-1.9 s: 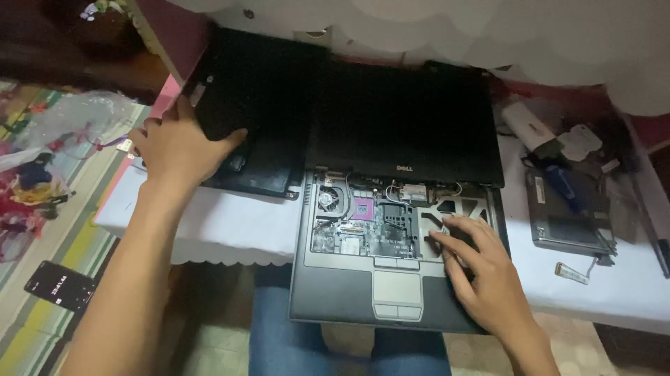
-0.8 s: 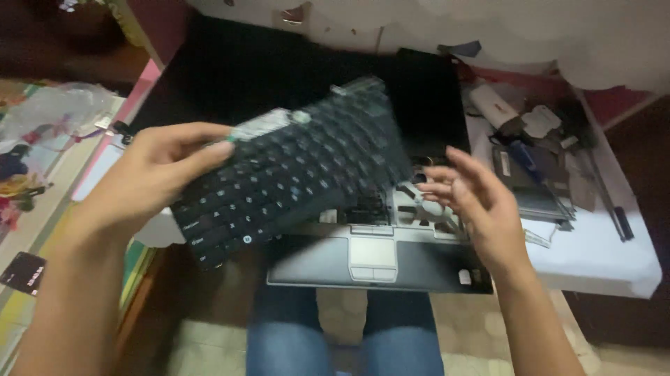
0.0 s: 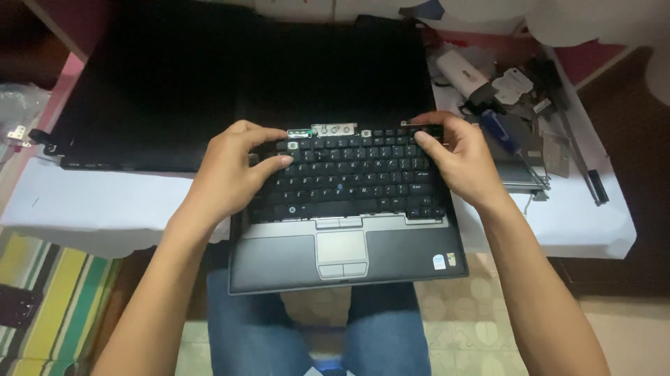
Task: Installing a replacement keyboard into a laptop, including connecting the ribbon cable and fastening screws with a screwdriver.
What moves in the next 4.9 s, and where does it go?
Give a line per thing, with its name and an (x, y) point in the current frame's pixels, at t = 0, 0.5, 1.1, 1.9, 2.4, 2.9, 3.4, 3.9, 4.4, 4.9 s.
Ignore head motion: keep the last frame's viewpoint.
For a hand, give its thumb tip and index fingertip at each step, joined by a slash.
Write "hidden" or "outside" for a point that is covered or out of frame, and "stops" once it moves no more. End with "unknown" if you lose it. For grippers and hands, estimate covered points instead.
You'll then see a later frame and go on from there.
black laptop keyboard: (348, 175) (348, 178) (348, 180) (344, 181) (344, 176) (359, 172) (364, 280) (355, 273) (341, 247) (327, 228)
left hand: (282, 161)/(285, 136) (281, 162)/(284, 138) (285, 164)/(284, 143) (291, 172)/(282, 147) (281, 154)/(282, 130) (267, 193)/(265, 171) (282, 271)/(277, 271) (280, 270)/(277, 273) (274, 248)/(266, 248) (263, 227)/(252, 234)
right hand: (419, 135)/(414, 117) (415, 139)/(408, 123) (405, 177)/(410, 135) (400, 172)/(410, 130) (421, 137)/(425, 124) (511, 157)/(528, 137) (321, 242)/(307, 211) (293, 210)/(280, 208) (291, 200)/(288, 194) (285, 191)/(282, 188)

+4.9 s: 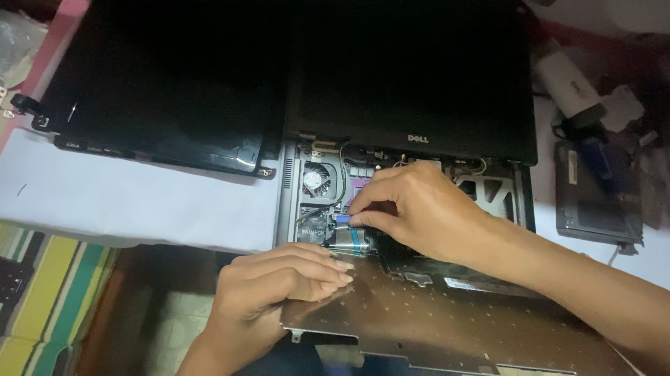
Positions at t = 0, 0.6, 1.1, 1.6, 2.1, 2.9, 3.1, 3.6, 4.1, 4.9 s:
black laptop keyboard: (440, 319) (442, 317) (443, 317) (444, 318) (454, 324) (459, 325) (458, 325) (445, 246) (434, 222) (430, 224)
left hand: (342, 297)/(325, 302) (345, 294)/(333, 298) (348, 298)/(336, 295) (345, 294)/(333, 298) (343, 295)/(341, 297) (343, 293)/(341, 295) (341, 292)/(336, 298) (343, 237)/(340, 204) (346, 224)/(329, 156) (343, 218)/(327, 162)
right hand: (352, 222)/(346, 215) (351, 219)/(353, 220) (353, 220)/(353, 221) (350, 221)/(358, 215) (349, 226)/(367, 216) (363, 231)/(366, 215) (364, 231)/(368, 215) outside/(612, 185) (527, 218)/(538, 168) (516, 214)/(520, 175)

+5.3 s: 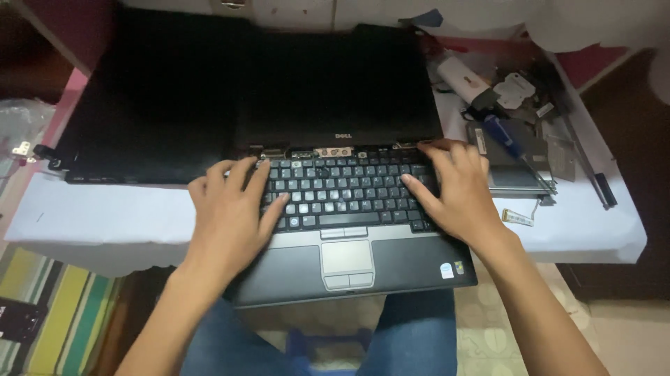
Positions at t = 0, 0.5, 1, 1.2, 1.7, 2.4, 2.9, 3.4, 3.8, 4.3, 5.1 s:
left hand: (283, 197)/(267, 167) (287, 196)/(273, 169) (292, 197)/(278, 177) (307, 201)/(289, 172) (325, 212)/(307, 175) (407, 205)/(386, 166) (407, 206)/(377, 163) (409, 206)/(375, 166) (407, 214)/(382, 168) (385, 220)/(371, 168) (335, 202)/(318, 159)
right hand: (409, 179)/(418, 149) (408, 168)/(418, 145) (400, 160)/(407, 151) (399, 168)/(393, 153) (400, 176)/(393, 164) (402, 145)/(405, 142) (399, 144)/(405, 143) (399, 143)/(404, 139) (409, 155)/(410, 152) (412, 178)/(408, 156) (414, 200)/(433, 160)

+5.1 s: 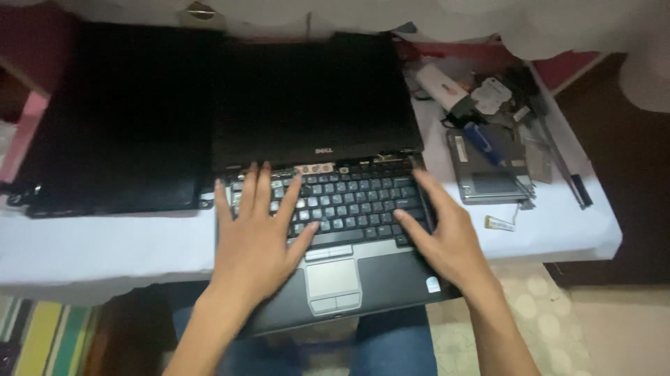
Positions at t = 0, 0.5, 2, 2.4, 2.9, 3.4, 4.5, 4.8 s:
black laptop keyboard: (329, 208) (326, 211) (313, 215) (315, 213) (320, 210) stops
left hand: (319, 223)/(298, 179) (246, 250)/(228, 213) (224, 220)/(221, 200) (220, 218)/(217, 197) (235, 201)/(224, 208) (235, 200)/(227, 211) (233, 219)/(224, 203) (241, 222)/(224, 199)
right hand: (398, 216)/(415, 174) (393, 216)/(399, 180) (252, 250)/(242, 198) (240, 222)/(239, 177) (322, 182)/(318, 152) (427, 202)/(416, 183) (397, 193)/(414, 168) (385, 187)/(410, 164)

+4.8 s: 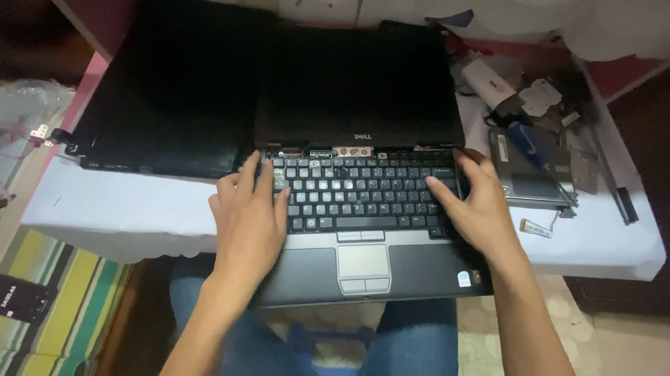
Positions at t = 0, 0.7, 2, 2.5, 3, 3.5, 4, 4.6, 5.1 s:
left hand: (284, 192)/(269, 169) (288, 181)/(273, 155) (291, 181)/(275, 150) (295, 181)/(279, 153) (326, 217)/(310, 180) (336, 241)/(325, 194) (358, 315)/(342, 220) (354, 309)/(341, 220) (369, 308)/(344, 220)
right hand: (427, 176)/(454, 156) (456, 155)/(463, 130) (432, 163)/(444, 136) (417, 185)/(438, 145) (418, 187)/(433, 157) (439, 216)/(437, 181) (440, 298)/(453, 220) (447, 287)/(466, 227) (453, 288)/(465, 226)

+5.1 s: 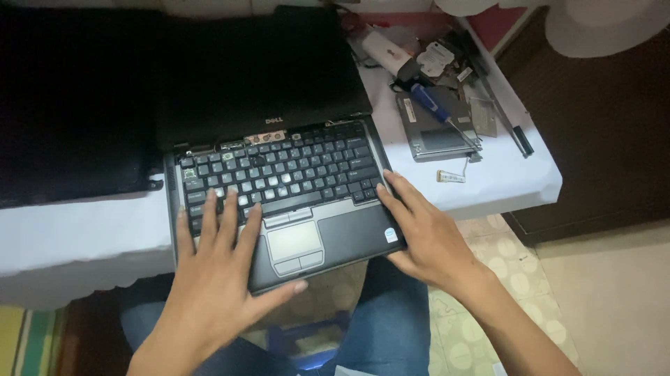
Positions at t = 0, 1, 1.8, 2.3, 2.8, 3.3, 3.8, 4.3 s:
left hand: (306, 283)/(256, 204) (258, 204)/(226, 157) (286, 218)/(251, 160) (287, 235)/(238, 168) (274, 224)/(236, 169) (285, 209)/(240, 174) (278, 188)/(236, 147) (278, 189)/(237, 149)
right hand: (382, 246)/(379, 185) (381, 251)/(347, 189) (383, 244)/(335, 206) (384, 250)/(332, 202) (339, 275)/(317, 192) (280, 198)/(266, 149) (280, 184)/(269, 150) (377, 182)/(398, 194)

